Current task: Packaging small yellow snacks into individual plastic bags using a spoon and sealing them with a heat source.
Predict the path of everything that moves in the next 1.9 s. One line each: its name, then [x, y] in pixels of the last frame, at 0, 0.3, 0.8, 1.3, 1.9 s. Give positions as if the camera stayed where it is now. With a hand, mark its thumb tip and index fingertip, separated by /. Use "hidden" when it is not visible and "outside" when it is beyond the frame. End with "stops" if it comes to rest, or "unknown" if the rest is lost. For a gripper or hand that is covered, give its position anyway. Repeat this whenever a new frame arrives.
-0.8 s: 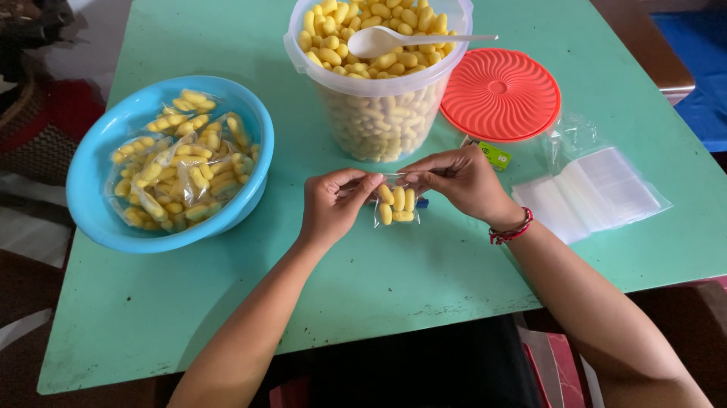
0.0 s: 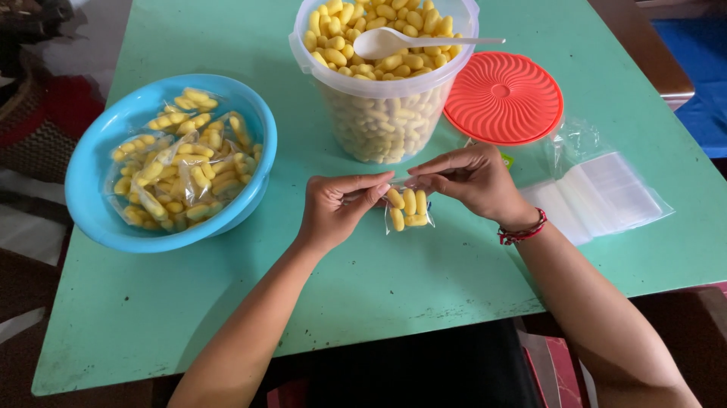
left hand: [387, 185]/[393, 172] [389, 196]/[394, 181] [381, 197]/[389, 188] [371, 191]/[382, 188] [393, 193]/[381, 178]
right hand: [419, 183]/[411, 171] [424, 186]/[416, 178] [421, 188]/[417, 184] [411, 183]/[406, 183] [401, 194]/[401, 170]

